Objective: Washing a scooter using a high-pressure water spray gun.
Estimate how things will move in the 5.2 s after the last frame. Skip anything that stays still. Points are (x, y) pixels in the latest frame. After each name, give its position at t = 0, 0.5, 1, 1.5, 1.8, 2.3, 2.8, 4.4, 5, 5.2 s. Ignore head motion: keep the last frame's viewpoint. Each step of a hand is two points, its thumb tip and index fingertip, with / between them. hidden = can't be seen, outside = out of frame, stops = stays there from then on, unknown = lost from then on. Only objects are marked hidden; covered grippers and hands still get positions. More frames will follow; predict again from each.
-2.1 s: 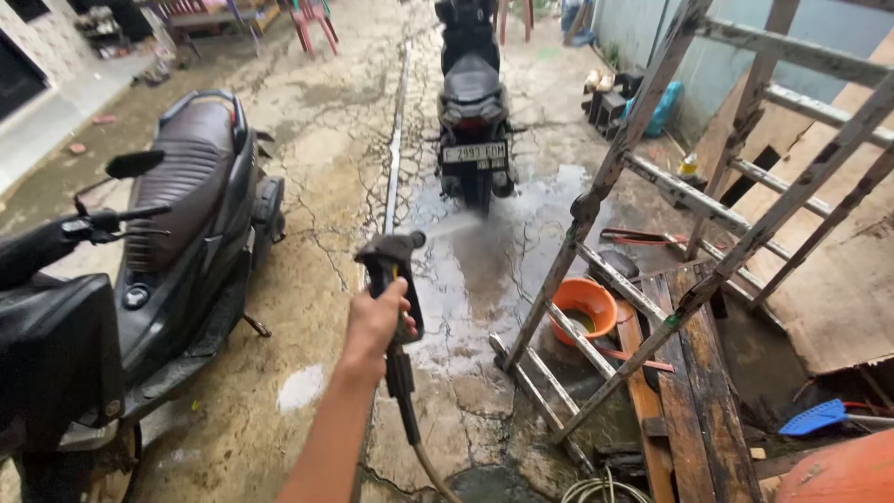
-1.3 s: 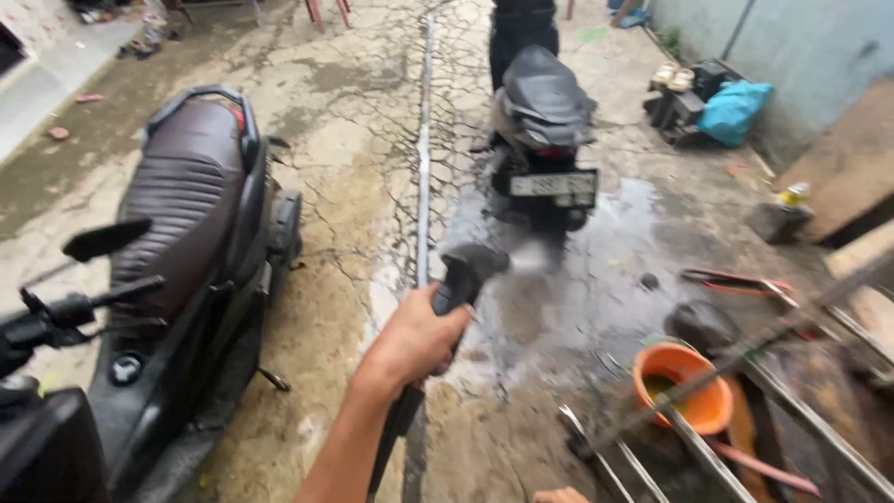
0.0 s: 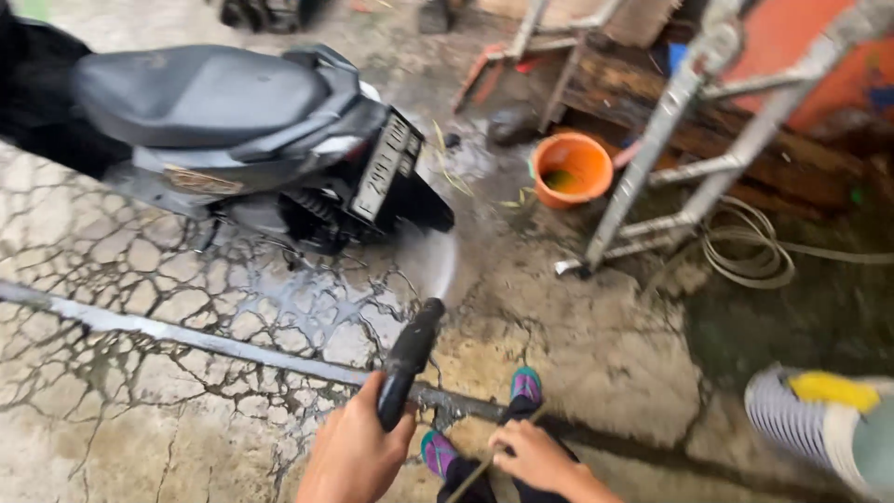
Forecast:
black spray gun with yellow trigger: (409, 356) (461, 376) (470, 397) (463, 403) (343, 468) (255, 486) (234, 384) outside (138, 296) (189, 286)
long thin beige pressure hose: (482, 468) (649, 309) (750, 343) (792, 374) (717, 445) (518, 454) (424, 367) (104, 341) (294, 352) (402, 331)
left hand: (410, 406)/(389, 384) (454, 432)/(432, 400) (495, 460)/(457, 439) (495, 467)/(459, 454) outside/(339, 502) outside/(249, 491) (231, 453)/(202, 414) outside (111, 337)/(119, 308) (160, 332)/(163, 305)
right hand: (502, 465)/(500, 450) (579, 475)/(572, 467) (547, 418)/(536, 417) (568, 400)/(554, 399) (463, 440)/(443, 445) (278, 395)/(251, 407) (273, 308)/(242, 314) (212, 459)/(226, 461) (236, 438)/(247, 431) (316, 442)/(320, 432)

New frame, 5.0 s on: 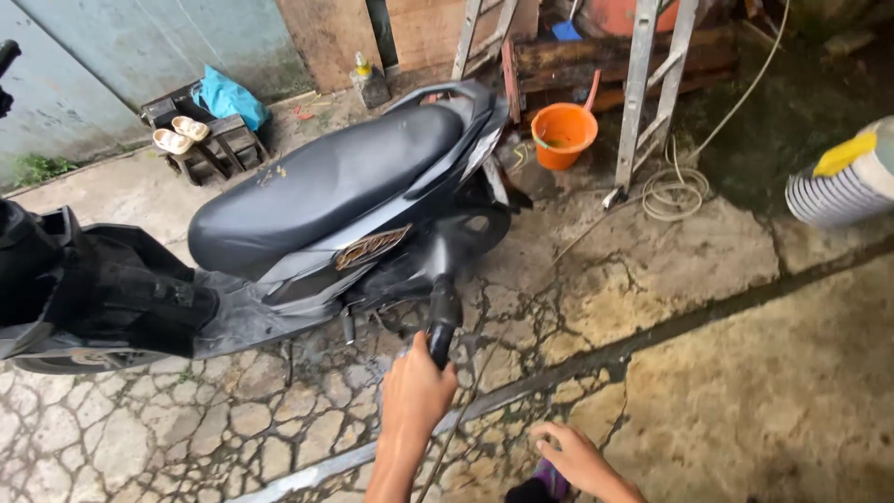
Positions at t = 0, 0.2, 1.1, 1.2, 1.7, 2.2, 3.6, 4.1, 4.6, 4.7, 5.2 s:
black spray gun with yellow trigger: (443, 314) (463, 290) (553, 157) (556, 138) (553, 110) (615, 156) hidden (561, 275) hidden hidden hidden
long thin beige pressure hose: (664, 196) (785, 80) outside outside (811, 24) outside hidden (668, 112) outside stops
left hand: (450, 360)/(427, 342) (475, 337)/(450, 324) (586, 179)/(552, 185) (591, 157)/(560, 165) (583, 135)/(563, 146) (653, 166)/(629, 185) unknown
right hand: (537, 439)/(534, 435) (599, 388)/(589, 385) (629, 156)/(613, 162) (618, 133)/(604, 140) (619, 126)/(603, 134) (675, 168)/(659, 182) (815, 138)/(798, 146) (770, 163)/(755, 175) (812, 58)/(794, 67) outside/(845, 2) outside

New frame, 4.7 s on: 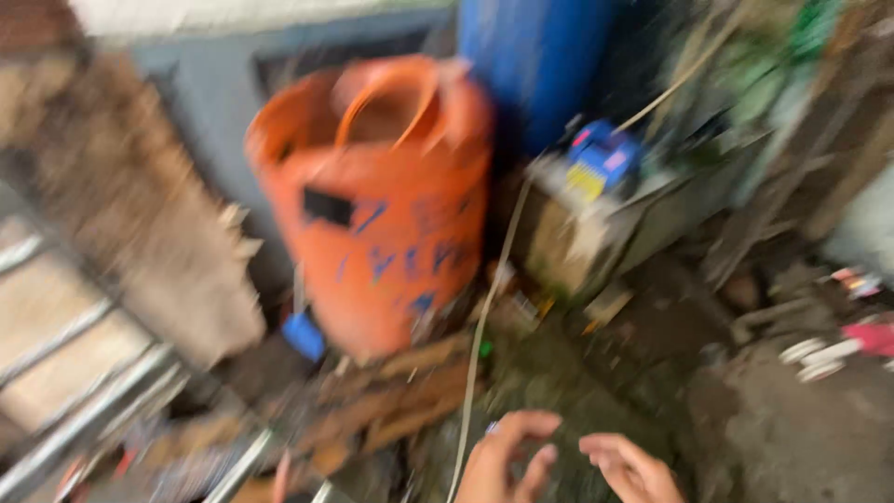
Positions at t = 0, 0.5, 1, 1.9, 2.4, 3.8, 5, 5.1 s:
thick tan water inlet hose: (684, 77) (684, 77) (684, 77) (684, 77) (684, 77) outside outside outside
left hand: (548, 452)/(548, 421) (692, 164)/(686, 147) (656, 14)/(647, 8) outside outside outside outside outside
right hand: (604, 455)/(592, 445) (789, 226)/(773, 217) (756, 19)/(744, 37) outside outside outside outside outside

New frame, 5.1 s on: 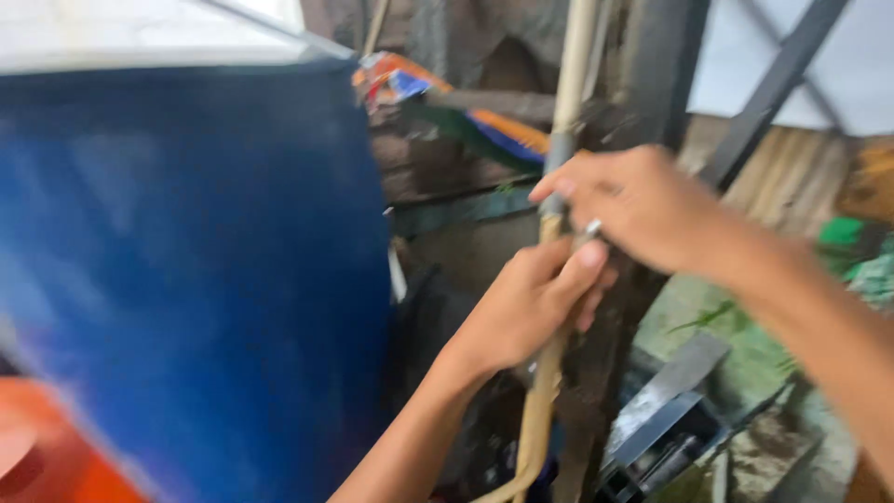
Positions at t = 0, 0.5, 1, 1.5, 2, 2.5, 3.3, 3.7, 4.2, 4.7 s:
left hand: (599, 250)/(604, 287) (427, 427)/(429, 398) outside outside unknown
right hand: (566, 184)/(547, 194) (578, 210)/(567, 176) outside outside outside unknown

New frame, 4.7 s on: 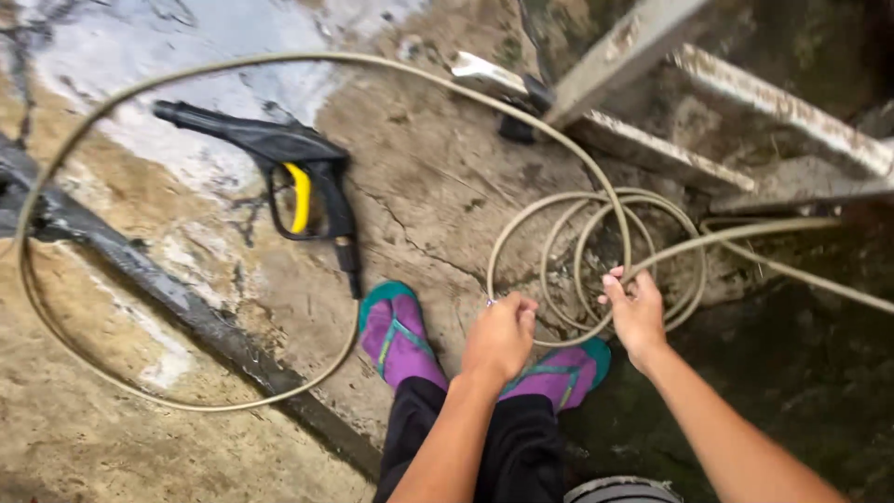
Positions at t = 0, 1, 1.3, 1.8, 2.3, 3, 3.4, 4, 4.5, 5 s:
long thin beige pressure hose: (601, 265) (528, 329) (605, 326) (566, 374) (629, 329) (611, 377) (605, 419) (630, 403) (567, 440) (607, 417)
left hand: (528, 314)/(531, 308) (581, 473)/(555, 456) (628, 455)/(599, 443) (694, 486)/(631, 383) (548, 371)/(556, 341) outside outside outside outside outside
right hand: (607, 281)/(611, 274) (594, 453)/(587, 442) (602, 482)/(611, 461) outside/(603, 473) outside outside outside outside/(755, 484) outside outside

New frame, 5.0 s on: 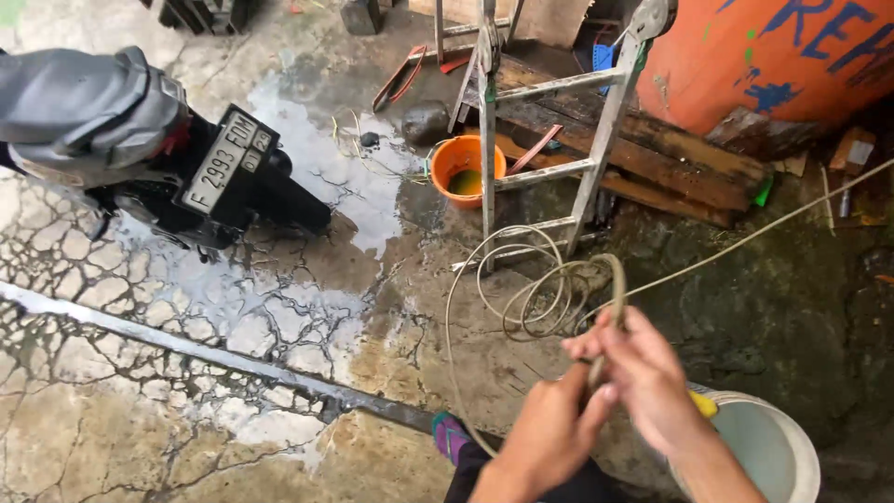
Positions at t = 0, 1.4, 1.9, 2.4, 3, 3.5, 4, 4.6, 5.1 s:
black spray gun with yellow trigger: (406, 283) (406, 283) (406, 283) (406, 283) (406, 283) (406, 283) outside outside outside
long thin beige pressure hose: (559, 293) (362, 413) (309, 375) (198, 339) (108, 289) (41, 330) outside outside outside
right hand: (610, 324)/(604, 327) (405, 385)/(401, 389) (331, 355)/(328, 362) (325, 298)/(320, 308) (263, 279)/(256, 272) (26, 323)/(30, 322) outside outside outside

